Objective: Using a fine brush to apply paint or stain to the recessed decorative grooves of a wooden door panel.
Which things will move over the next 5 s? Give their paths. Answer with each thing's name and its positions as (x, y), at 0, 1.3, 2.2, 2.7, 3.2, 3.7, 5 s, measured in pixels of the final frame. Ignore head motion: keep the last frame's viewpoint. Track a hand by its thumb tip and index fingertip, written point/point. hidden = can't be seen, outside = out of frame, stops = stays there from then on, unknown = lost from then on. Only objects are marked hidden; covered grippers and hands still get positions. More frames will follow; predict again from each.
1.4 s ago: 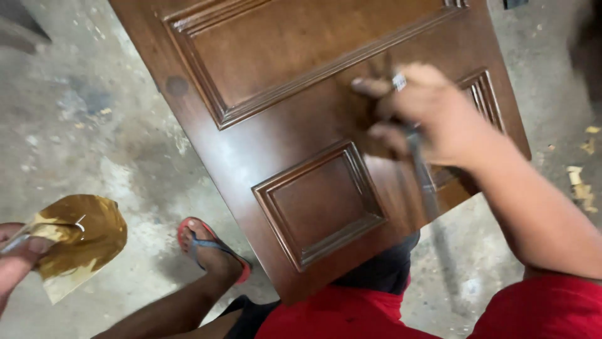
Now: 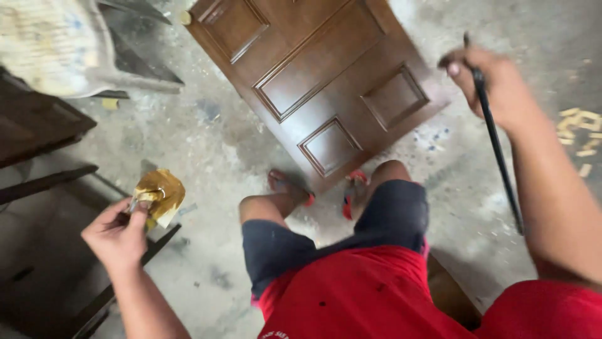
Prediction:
long black-handled fine paintbrush: (493, 134) outside hidden outside outside outside outside
paper palette with ochre paint: (158, 197) (195, 299) (35, 309) outside outside outside outside
left hand: (141, 202)/(131, 195) (195, 322)/(198, 326) (30, 331)/(28, 325) outside outside outside outside

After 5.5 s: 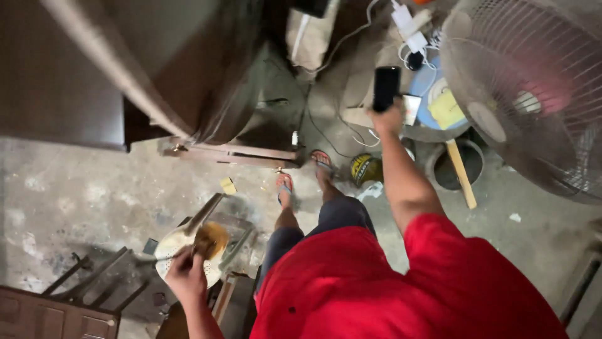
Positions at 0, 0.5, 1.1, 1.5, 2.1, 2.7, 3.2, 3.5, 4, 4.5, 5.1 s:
long black-handled fine paintbrush: (169, 258) (176, 276) (197, 256) (212, 243) (226, 228) (214, 242) (197, 252) (155, 281) (85, 307) (67, 164) outside
paper palette with ochre paint: (211, 240) (213, 253) (227, 240) (241, 229) (262, 217) (233, 214) (191, 231) (167, 257) (109, 289) (36, 263) outside
left hand: (198, 253)/(194, 247) (204, 265)/(200, 263) (215, 249)/(210, 246) (231, 238)/(227, 235) (251, 226)/(250, 224) (228, 230)/(223, 229) (191, 246)/(184, 245) (165, 273)/(160, 270) (107, 305)/(108, 298) (41, 279)/(41, 273) outside
right hand: (366, 107)/(392, 97) (370, 92)/(398, 92) (369, 112)/(394, 93) (370, 114)/(392, 93) (354, 152)/(369, 133) (319, 160)/(327, 151) (287, 171)/(291, 171) (221, 216)/(220, 206) (163, 232)/(153, 230) (103, 193)/(84, 194) outside

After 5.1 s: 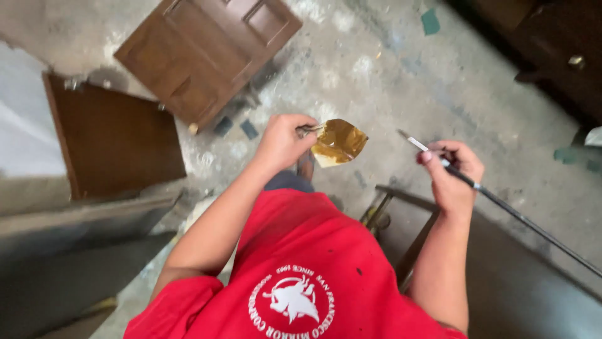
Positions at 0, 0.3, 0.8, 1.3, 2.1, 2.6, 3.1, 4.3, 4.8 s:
long black-handled fine paintbrush: (497, 201) (540, 81) outside outside outside outside outside outside outside
paper palette with ochre paint: (338, 142) (377, 60) outside outside outside outside outside (307, 97) (290, 112)
left hand: (316, 136)/(319, 127) (351, 56)/(355, 46) outside outside outside outside outside (318, 94)/(317, 95) (298, 113)/(299, 115)
right hand: (424, 152)/(432, 145) (420, 63)/(427, 57) outside outside outside outside outside (220, 12)/(218, 13) (224, 19)/(222, 20)

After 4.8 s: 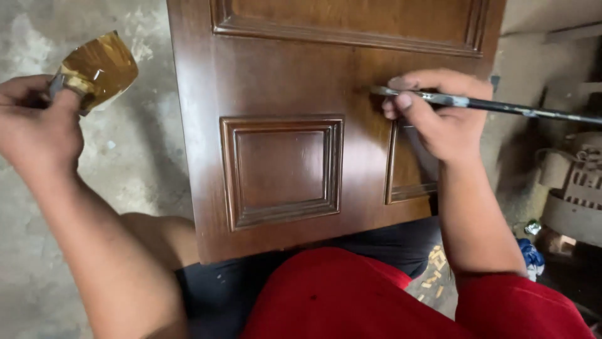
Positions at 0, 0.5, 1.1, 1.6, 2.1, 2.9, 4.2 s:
long black-handled fine paintbrush: (494, 106) (470, 107) (448, 112) (438, 117) stops
paper palette with ochre paint: (96, 72) (109, 46) (121, 42) (133, 42) stops
left hand: (75, 86)/(62, 84) (85, 61)/(76, 56) (100, 53)/(103, 42) (112, 49)/(118, 42) (112, 51)/(109, 49) (112, 50)/(121, 47) (113, 50)/(119, 57)
right hand: (396, 93)/(397, 86) (377, 86)/(384, 92) (371, 95)/(381, 97) (371, 101)/(382, 99) stops

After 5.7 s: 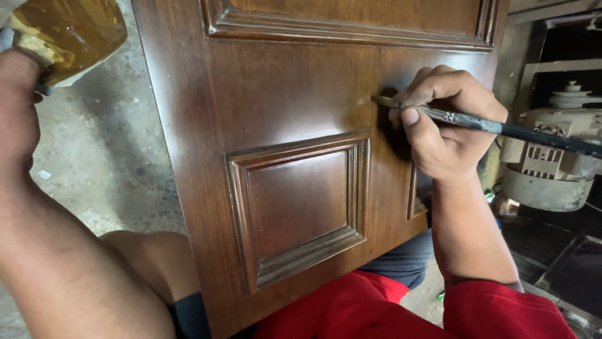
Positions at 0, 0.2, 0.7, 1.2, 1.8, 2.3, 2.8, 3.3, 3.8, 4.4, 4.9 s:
paper palette with ochre paint: (67, 38) (66, 38) (55, 37) (54, 38) (62, 31) (62, 35) (50, 40) (47, 42) (54, 40) stops
left hand: (31, 53)/(44, 63) (28, 54)/(39, 61) (17, 61)/(27, 67) (20, 60)/(14, 40) (26, 53)/(12, 43) (24, 56)/(15, 48) (15, 67)/(24, 59) (12, 66)/(17, 62) (20, 64)/(10, 58) stops
right hand: (408, 103)/(416, 102) (406, 101)/(418, 97) (413, 110)/(416, 109) (404, 118)/(407, 122) (403, 119)/(406, 123) (403, 116)/(405, 121) (399, 119)/(403, 121) stops

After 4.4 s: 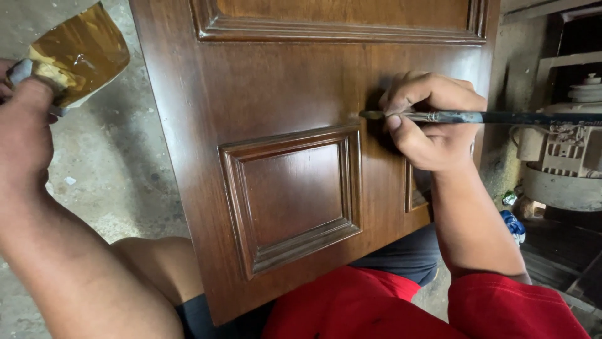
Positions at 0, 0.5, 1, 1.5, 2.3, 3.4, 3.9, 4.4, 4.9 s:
long black-handled fine paintbrush: (487, 118) (486, 120) (486, 119) (485, 120) (485, 126) (482, 131) (482, 132) stops
paper palette with ochre paint: (78, 57) (76, 58) (76, 55) (76, 55) (75, 58) (72, 60) (72, 61) (72, 65) (72, 69)
left hand: (46, 80)/(36, 76) (47, 79)/(38, 75) (45, 80)/(40, 69) (46, 78)/(36, 72) (46, 78)/(36, 75) (42, 81)/(35, 65) (42, 81)/(37, 73) (43, 84)/(43, 70) (41, 87)/(53, 88)

